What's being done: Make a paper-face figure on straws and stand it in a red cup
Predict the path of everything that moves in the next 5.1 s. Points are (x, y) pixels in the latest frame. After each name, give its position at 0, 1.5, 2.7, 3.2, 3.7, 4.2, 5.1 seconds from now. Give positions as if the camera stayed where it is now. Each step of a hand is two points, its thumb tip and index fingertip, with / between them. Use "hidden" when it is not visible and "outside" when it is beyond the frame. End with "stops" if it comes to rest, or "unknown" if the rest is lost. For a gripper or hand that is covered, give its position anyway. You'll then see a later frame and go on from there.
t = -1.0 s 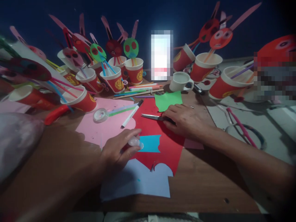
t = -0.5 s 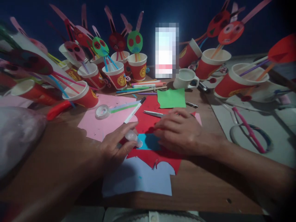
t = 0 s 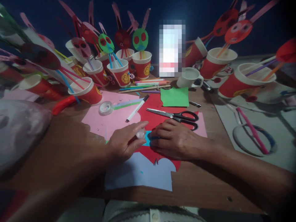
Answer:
white glue stick: (141, 134) (146, 142) (149, 153) (120, 127) (135, 135) (138, 136) (139, 137)
left hand: (141, 137)/(147, 123) (148, 138)/(140, 125) (148, 155)/(154, 153) (120, 127)/(120, 121) (134, 137)/(141, 132) (136, 138)/(142, 134) (140, 140)/(142, 138)
right hand: (156, 149)/(152, 146) (154, 148)/(146, 139) (153, 159)/(152, 147) (153, 148)/(155, 145) (154, 144)/(155, 145) stops

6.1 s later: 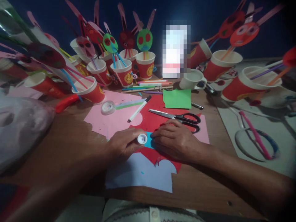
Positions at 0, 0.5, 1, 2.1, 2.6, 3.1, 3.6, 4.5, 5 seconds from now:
clear pen with black ends: (195, 105) (195, 105) (195, 105) (195, 105) (195, 105) hidden hidden (173, 88) (173, 83)
right hand: (157, 143)/(156, 144) (160, 137)/(155, 136) (130, 103)/(130, 107) unknown

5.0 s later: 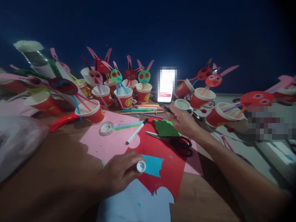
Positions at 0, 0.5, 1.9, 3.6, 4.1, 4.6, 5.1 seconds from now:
clear pen with black ends: (168, 110) (169, 115) (181, 115) (129, 139) (130, 138) (131, 137) (146, 135)
right hand: (168, 112)/(165, 112) (165, 116)/(162, 112) (170, 119)/(164, 111) (130, 155)/(137, 157) unknown

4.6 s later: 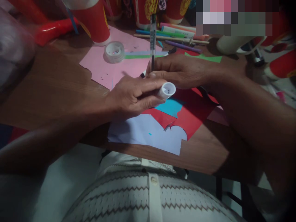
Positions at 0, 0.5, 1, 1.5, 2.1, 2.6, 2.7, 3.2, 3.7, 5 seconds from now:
clear pen with black ends: (153, 45) (181, 43) (215, 73) (208, 117) (186, 143) (175, 138) (179, 141) (198, 140) (217, 108) (190, 57)
right hand: (148, 78)/(150, 86) (165, 78)/(161, 83) (175, 97)/(168, 96) (171, 113)/(167, 110) (162, 123)/(162, 119) (157, 115)/(155, 115) (158, 117)/(155, 114) (165, 119)/(162, 117) (172, 108)/(170, 104) (168, 81)/(165, 87)

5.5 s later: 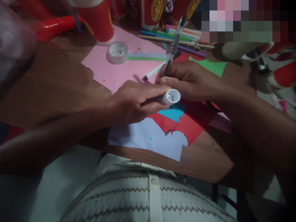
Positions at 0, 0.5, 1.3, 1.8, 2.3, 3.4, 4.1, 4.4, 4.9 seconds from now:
white glue stick: hidden hidden (151, 69) (156, 80) (163, 88) (165, 84) (170, 86) (172, 86) (173, 85)
clear pen with black ends: (173, 49) (171, 48) (223, 136) (200, 131) (201, 129) (201, 129) (219, 127) (207, 131) (194, 132)
right hand: (159, 81)/(157, 89) (159, 68)/(156, 83) (198, 116)/(185, 114) (188, 117)/(174, 117) (190, 116)/(176, 114) (189, 116)/(176, 114) (188, 119)/(183, 114) (182, 116)/(176, 115) (182, 111)/(169, 116)

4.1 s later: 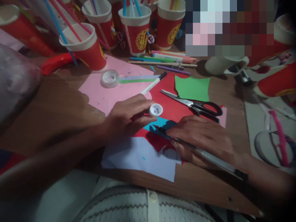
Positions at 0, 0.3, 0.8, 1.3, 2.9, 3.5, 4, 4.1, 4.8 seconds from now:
clear pen with black ends: (200, 152) (190, 156) (177, 159) (175, 159) (202, 128) (199, 96) (174, 76) (170, 73) (152, 72)
right hand: (173, 142)/(168, 138) (168, 140)/(163, 138) (164, 138)/(157, 138) (161, 138)/(157, 138) (173, 124)/(171, 125) (168, 107)/(169, 110) unknown

